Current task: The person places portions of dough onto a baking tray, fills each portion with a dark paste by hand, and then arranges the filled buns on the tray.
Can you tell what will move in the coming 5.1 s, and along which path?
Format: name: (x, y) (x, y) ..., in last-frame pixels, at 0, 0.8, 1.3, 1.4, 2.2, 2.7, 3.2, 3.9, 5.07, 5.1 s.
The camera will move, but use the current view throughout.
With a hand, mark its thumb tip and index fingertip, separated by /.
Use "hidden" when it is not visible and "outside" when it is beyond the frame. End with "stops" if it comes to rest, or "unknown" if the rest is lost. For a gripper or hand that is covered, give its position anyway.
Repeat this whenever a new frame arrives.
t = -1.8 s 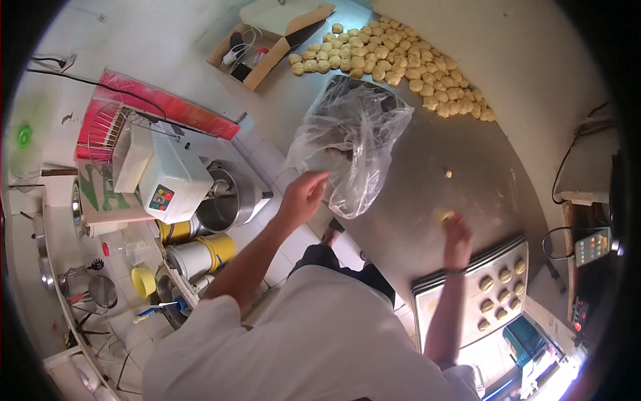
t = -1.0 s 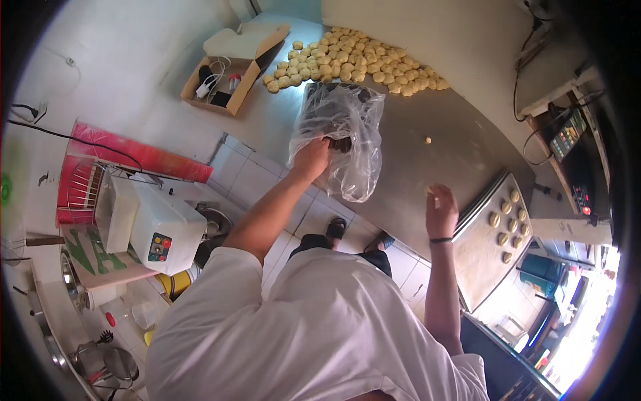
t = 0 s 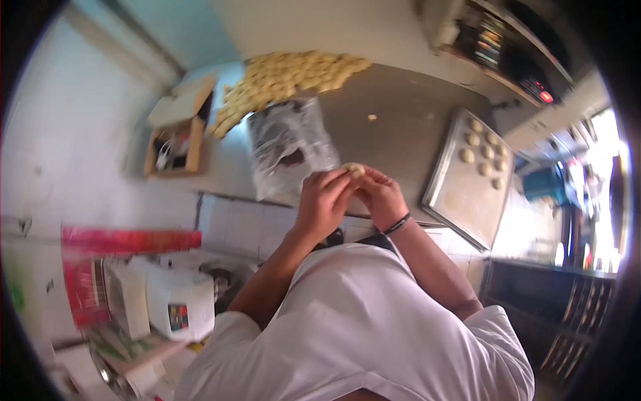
pale dough portion: (354, 170) (392, 186) (367, 190) (368, 189) (376, 197) (383, 184) (429, 198) hidden hidden hidden
left hand: (344, 189)/(345, 180) (390, 184)/(390, 180) (369, 189)/(371, 183) (368, 189)/(373, 178) (375, 198)/(375, 197) (381, 183)/(381, 183) (423, 205)/(435, 183) (415, 194)/(419, 178) (354, 231)/(347, 218) (352, 232)/(345, 219)
right hand: (358, 173)/(349, 169) (395, 195)/(395, 180) (368, 199)/(367, 189) (369, 201)/(365, 191) (377, 205)/(377, 194) (410, 209)/(410, 197) (436, 198)/(432, 189) (442, 183)/(449, 168) (330, 93)/(330, 87) (332, 92)/(333, 87)

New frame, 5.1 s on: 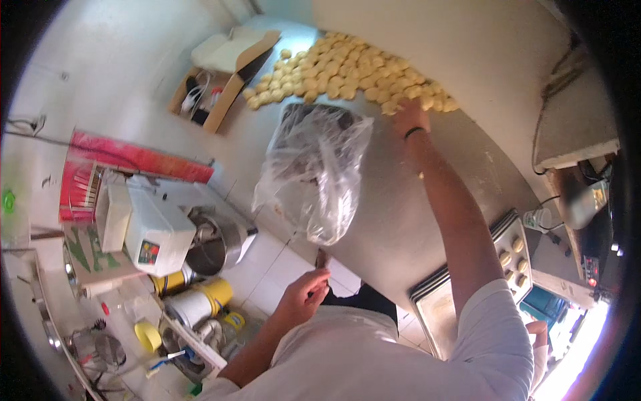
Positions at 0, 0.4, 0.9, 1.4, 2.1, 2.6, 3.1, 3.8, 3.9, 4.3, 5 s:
pale dough portion: hidden (412, 256) (415, 235) (399, 229) (340, 214) (378, 234) (375, 253) (370, 249) (364, 249) (376, 252) (434, 280)
left hand: (327, 288)/(329, 272) (305, 200)/(305, 184) (307, 184)/(309, 168) (322, 177)/(324, 170) (336, 236)/(340, 226) (359, 248)/(375, 226) (374, 261)/(376, 254) (368, 258)/(372, 251) (368, 254)/(367, 252) (381, 264)/(383, 259) (480, 326)/(494, 315)
right hand: (401, 116)/(405, 111) (412, 260)/(413, 252) (412, 249)/(410, 239) (393, 248)/(391, 235) (353, 234)/(347, 223) (381, 262)/(382, 242) (372, 269)/(380, 253) (373, 263)/(374, 254) (369, 264)/(369, 257) (388, 284)/(403, 270) (454, 295)/(472, 288)

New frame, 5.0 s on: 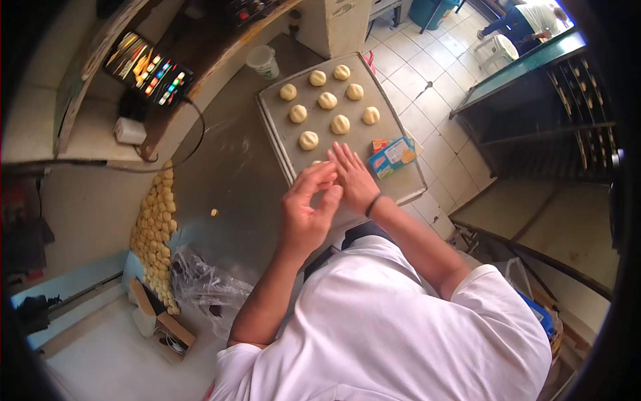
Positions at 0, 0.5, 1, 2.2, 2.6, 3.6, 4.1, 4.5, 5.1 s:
pale dough portion: (317, 202) (344, 157) stops
pale dough portion: hidden hidden hidden (255, 241) (291, 253) (230, 311) (239, 309) (255, 302) (275, 256)
small blue carton: (393, 156) (410, 150) (248, 158) (207, 165) stops
left hand: (340, 189)/(334, 164) (395, 172)/(402, 131) (254, 159)/(223, 155) (217, 315)/(208, 312) (231, 299)/(217, 295) (222, 326)/(215, 317) (231, 326)/(222, 315) (265, 310)/(243, 299) (272, 256)/(270, 251)
right hand: (337, 181)/(334, 155) (420, 189)/(413, 182) (347, 130)/(336, 123) (256, 241)/(255, 238) (295, 253)/(289, 250) (233, 296)/(231, 293) (239, 304)/(232, 300) (255, 288)/(250, 287) (286, 254)/(279, 252)

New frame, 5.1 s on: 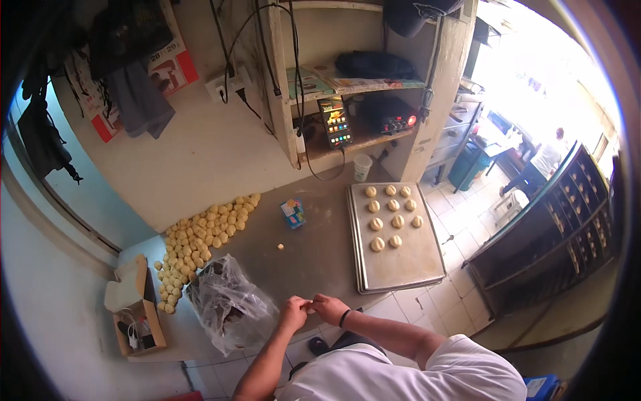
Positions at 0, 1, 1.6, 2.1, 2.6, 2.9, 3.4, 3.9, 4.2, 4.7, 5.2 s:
pale dough portion: (309, 307) (319, 299) (419, 250) (417, 241) stops
pale dough portion: hidden hidden hidden hidden hidden hidden (314, 286) (328, 287) (419, 287) (346, 298) (318, 298)
pale dough portion: hidden hidden hidden hidden hidden hidden (304, 278) (318, 281) (287, 269) (280, 260) (280, 260)
left hand: (307, 305)/(306, 301) (316, 299)/(313, 299) (361, 270)/(355, 252) (358, 270)/(356, 262) (328, 310)/(320, 306) (312, 358)/(303, 354) (268, 344)/(262, 337) (319, 293)/(319, 281) (295, 273)/(293, 266) (262, 327)/(258, 320) (250, 316)/(237, 306)
right hand: (317, 310)/(311, 307) (330, 293)/(327, 282) (417, 254)/(418, 246) (413, 253)/(414, 235) (292, 254)/(280, 246) (232, 237)/(225, 229) (315, 283)/(315, 282) (334, 289)/(335, 283) (418, 290)/(417, 286) (353, 299)/(347, 295) (328, 301)/(317, 298)

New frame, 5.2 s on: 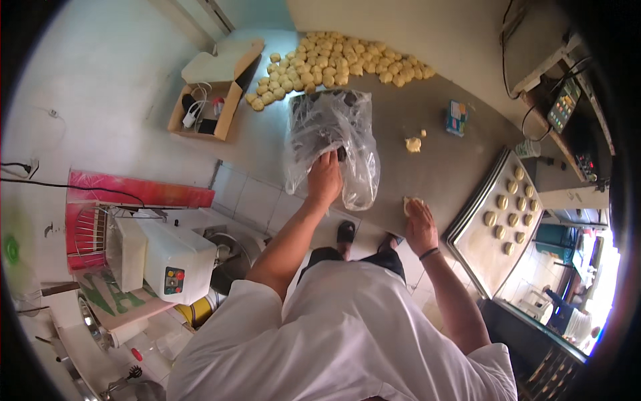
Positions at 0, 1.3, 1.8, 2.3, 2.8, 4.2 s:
pale dough portion: (411, 207) (390, 192) (413, 214) (406, 217) (410, 218) hidden
left hand: (338, 166)/(334, 147) (369, 192)/(373, 168) (408, 214)/(414, 204) (409, 212)/(415, 208) (407, 223)/(407, 222) (356, 185)/(359, 175)
right hand: (414, 217)/(409, 206) (401, 194)/(394, 182) (418, 220)/(416, 207) (411, 223)/(413, 213) (408, 233)/(416, 218) (416, 146)/(410, 133)

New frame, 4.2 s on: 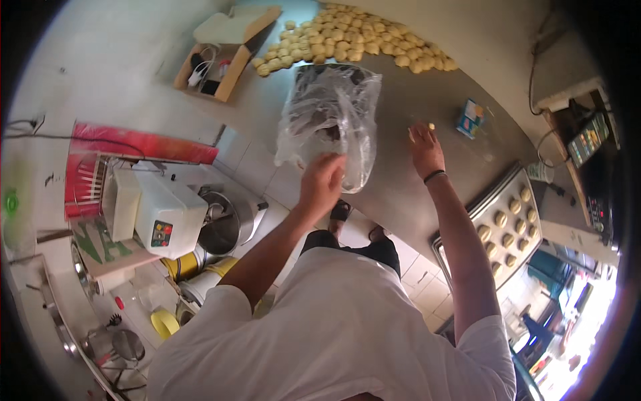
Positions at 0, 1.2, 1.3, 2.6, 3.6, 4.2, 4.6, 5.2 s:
pale dough portion: (416, 138) (394, 183) (389, 181) (409, 218) (400, 214) (456, 263) (468, 271) (484, 282)
left hand: (345, 169)/(349, 159) (326, 152)/(332, 146) (326, 154)/(334, 146) (400, 221)/(408, 209) (397, 214)/(397, 207) (432, 246)/(435, 240) (432, 249)/(438, 234) (339, 176)/(341, 168)
right hand: (420, 139)/(415, 124) (401, 190)/(401, 180) (396, 185)/(397, 174) (410, 213)/(415, 203) (400, 214)/(402, 209) (439, 252)/(448, 239) (452, 264)/(471, 254) (448, 207)/(453, 193)

